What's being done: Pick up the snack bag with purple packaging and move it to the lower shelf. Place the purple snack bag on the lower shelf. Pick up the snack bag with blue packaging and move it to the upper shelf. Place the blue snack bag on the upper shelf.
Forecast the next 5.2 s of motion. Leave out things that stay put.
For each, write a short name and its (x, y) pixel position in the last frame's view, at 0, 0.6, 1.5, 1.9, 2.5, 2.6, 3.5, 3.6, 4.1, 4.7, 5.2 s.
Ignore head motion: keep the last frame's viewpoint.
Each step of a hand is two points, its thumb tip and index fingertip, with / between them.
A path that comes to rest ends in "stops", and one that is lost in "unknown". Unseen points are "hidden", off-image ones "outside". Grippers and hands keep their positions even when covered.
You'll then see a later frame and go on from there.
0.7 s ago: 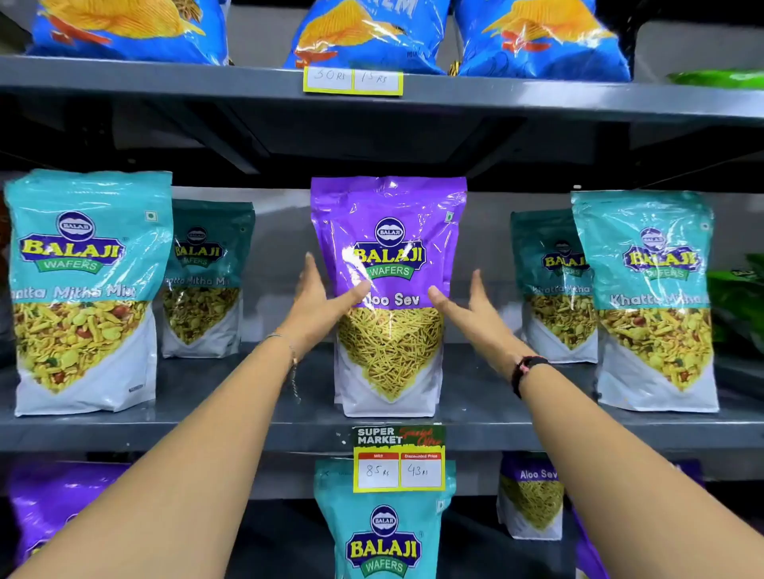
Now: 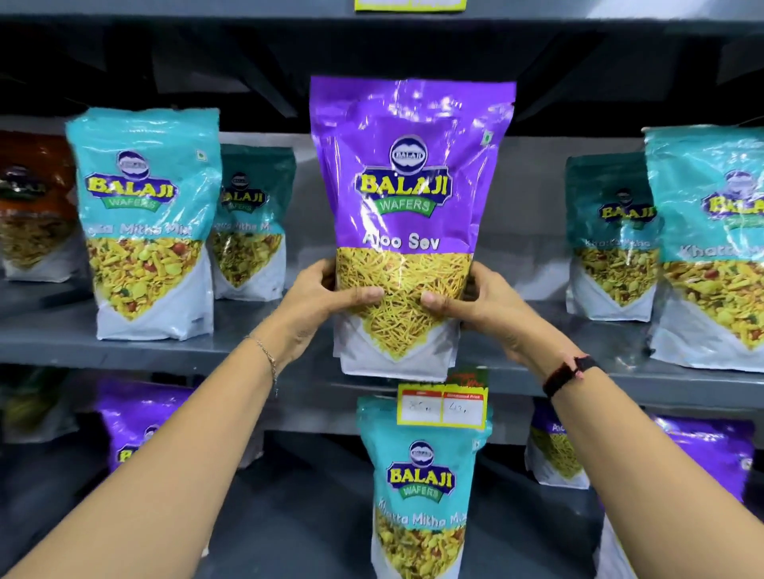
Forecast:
purple Balaji Aloo Sev snack bag: (403, 229) (246, 416) (296, 475) (301, 485) (301, 485) (301, 485) (301, 485) (301, 485) (301, 485) (301, 485) (296, 475)
teal Balaji Khatta Mitha Mix snack bag: (420, 499) (420, 499) (420, 499) (420, 499) (422, 490) (428, 493) (445, 334) (450, 281) (449, 217) (460, 310) (460, 310)
left hand: (388, 305)/(372, 268) (206, 550)/(206, 467) (278, 539)/(270, 492) (304, 528)/(291, 487) (403, 549)/(386, 502) (407, 560)/(390, 509) (421, 466)/(398, 391) (420, 405)/(396, 344) (423, 271)/(394, 253) (328, 368)/(320, 339) (281, 559)/(264, 507)
right hand: (418, 297)/(430, 268) (251, 533)/(281, 471) (299, 546)/(330, 497) (377, 554)/(391, 518) (427, 561)/(439, 511) (433, 572)/(444, 520) (459, 477)/(478, 409) (473, 415)/(488, 335) (464, 274)/(476, 252) (432, 405)/(447, 367) outside/(332, 509)

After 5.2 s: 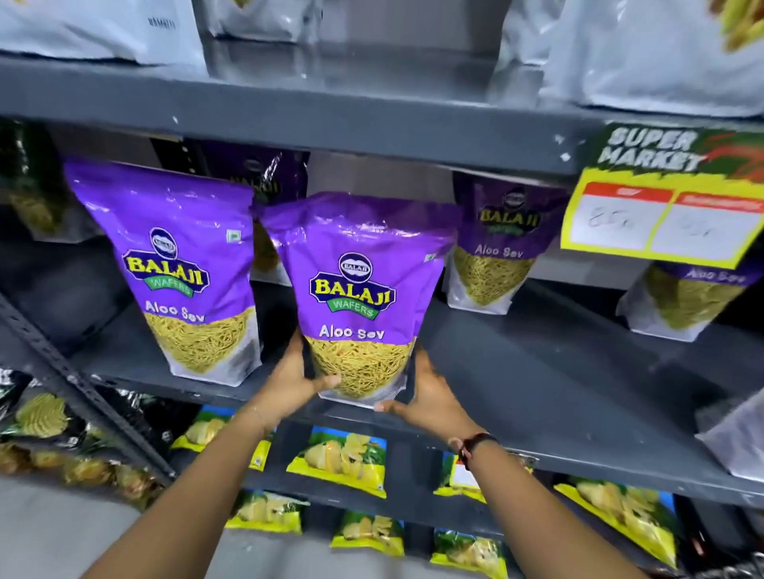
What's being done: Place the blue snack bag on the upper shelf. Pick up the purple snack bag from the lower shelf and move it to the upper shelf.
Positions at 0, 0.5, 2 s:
purple Balaji Aloo Sev snack bag: (356, 301) (458, 320) (717, 379)
left hand: (344, 382)/(319, 329) (437, 402)/(411, 357) outside
right hand: (373, 404)/(398, 339) (470, 408)/(485, 367) unknown

